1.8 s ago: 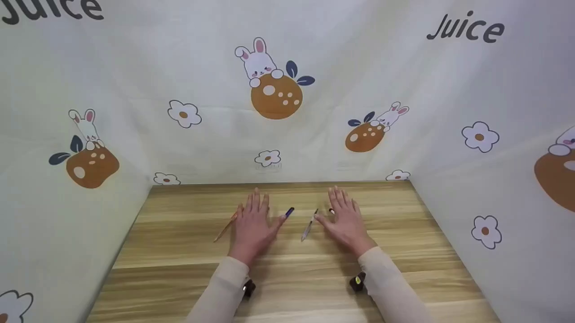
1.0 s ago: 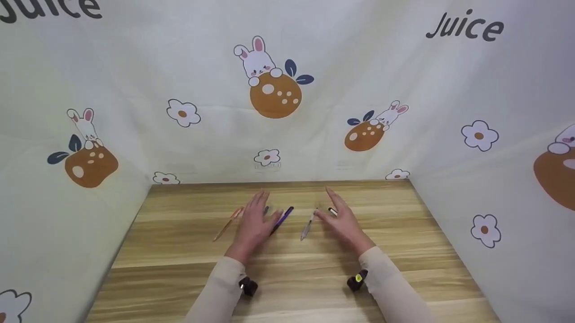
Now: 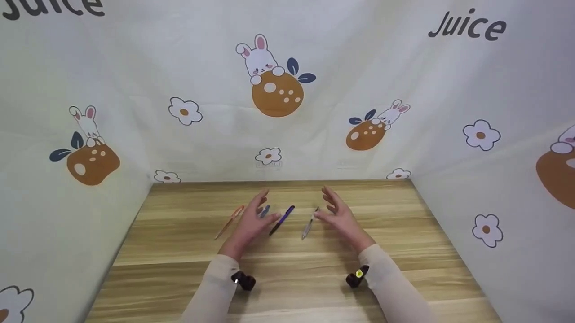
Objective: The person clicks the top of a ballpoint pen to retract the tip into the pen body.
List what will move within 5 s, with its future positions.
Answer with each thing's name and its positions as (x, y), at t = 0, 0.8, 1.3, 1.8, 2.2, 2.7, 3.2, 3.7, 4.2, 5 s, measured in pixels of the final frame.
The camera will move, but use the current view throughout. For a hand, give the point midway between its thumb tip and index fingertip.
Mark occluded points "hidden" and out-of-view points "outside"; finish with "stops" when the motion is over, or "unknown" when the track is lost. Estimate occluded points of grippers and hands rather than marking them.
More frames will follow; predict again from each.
left hand: (270, 204) (259, 206) (248, 208) (241, 210) (235, 212) (228, 216) (223, 221) stops
right hand: (317, 201) (299, 201) (288, 201) (279, 201) (270, 200) (261, 201) (254, 202) (252, 203) (252, 204) (248, 205)

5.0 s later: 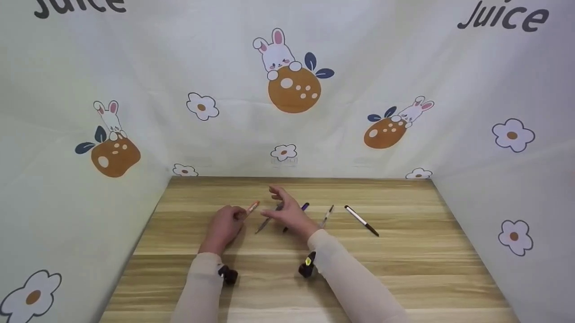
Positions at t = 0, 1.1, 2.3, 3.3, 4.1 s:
orange ballpoint pen: (245, 216) (260, 208) (272, 206) (285, 209) (302, 211)
left hand: (241, 219) (255, 212) (267, 213) (282, 218) (299, 221)
right hand: (262, 201) (269, 192) (273, 193) (283, 195) (297, 196)

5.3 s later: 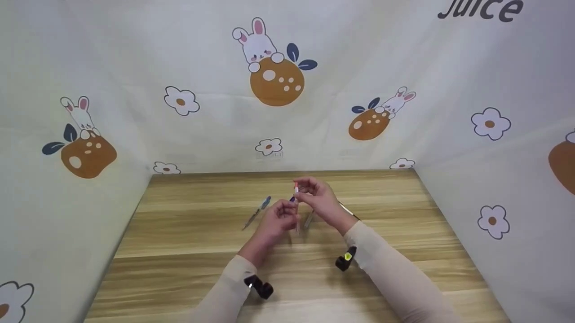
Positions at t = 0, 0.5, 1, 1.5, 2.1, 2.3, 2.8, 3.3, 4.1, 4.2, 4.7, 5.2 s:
orange ballpoint pen: (297, 205) (297, 205) (295, 203) (285, 202) (269, 201) (263, 200) (253, 201) (245, 201) (235, 200) (235, 200) (229, 203) (227, 207)
left hand: (294, 215) (294, 215) (292, 213) (281, 212) (264, 211) (260, 211) (251, 209) (240, 209) (231, 208) (230, 208) (225, 208) (223, 210)
right hand: (290, 191) (291, 192) (291, 189) (282, 187) (268, 187) (264, 188) (255, 188) (247, 187) stops

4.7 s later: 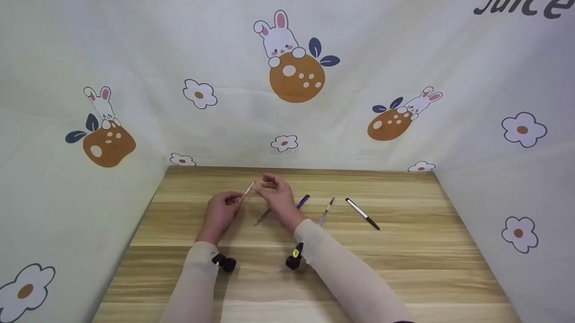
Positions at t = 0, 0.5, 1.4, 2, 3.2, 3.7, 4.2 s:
left hand: (238, 203) (236, 204) (237, 205) (240, 202) (263, 210) (264, 213) (265, 214)
right hand: (256, 185) (258, 186) (259, 190) (270, 190) (288, 194) stops

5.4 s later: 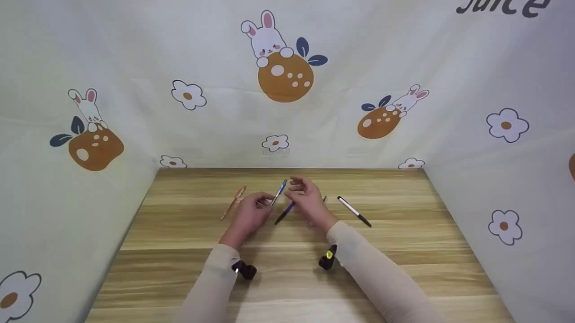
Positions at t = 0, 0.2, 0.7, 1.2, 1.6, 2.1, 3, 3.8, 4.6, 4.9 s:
clear pen with light blue top: (276, 197) (279, 197) (284, 196) (285, 198) (289, 197) (294, 199) (303, 200) (304, 200) (299, 199) (295, 199)
left hand: (269, 206) (272, 207) (276, 207) (279, 207) (284, 207) (290, 210) (300, 213) (301, 212) (295, 211) (290, 211)
right hand: (285, 188) (286, 185) (287, 185) (286, 185) (288, 184) (291, 185) (297, 187) (299, 188) (296, 186) (293, 185)

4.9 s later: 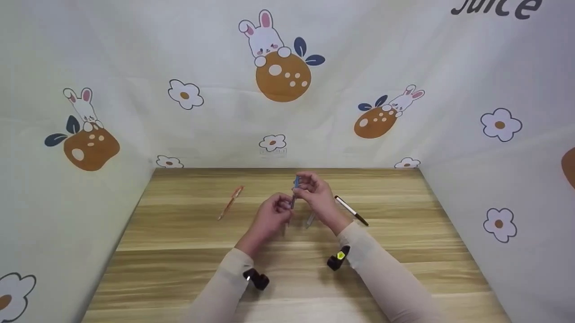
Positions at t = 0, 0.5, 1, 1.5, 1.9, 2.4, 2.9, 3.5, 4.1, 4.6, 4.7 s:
clear pen with light blue top: (293, 198) (286, 198) (280, 198) (272, 197) (265, 196) (259, 197) (253, 199) (252, 201) stops
left hand: (288, 210) (281, 209) (274, 208) (266, 207) (259, 205) (254, 206) (249, 206) stops
right hand: (291, 185) (286, 185) (280, 185) (274, 185) (268, 185) (264, 186) (270, 185) (270, 186) stops

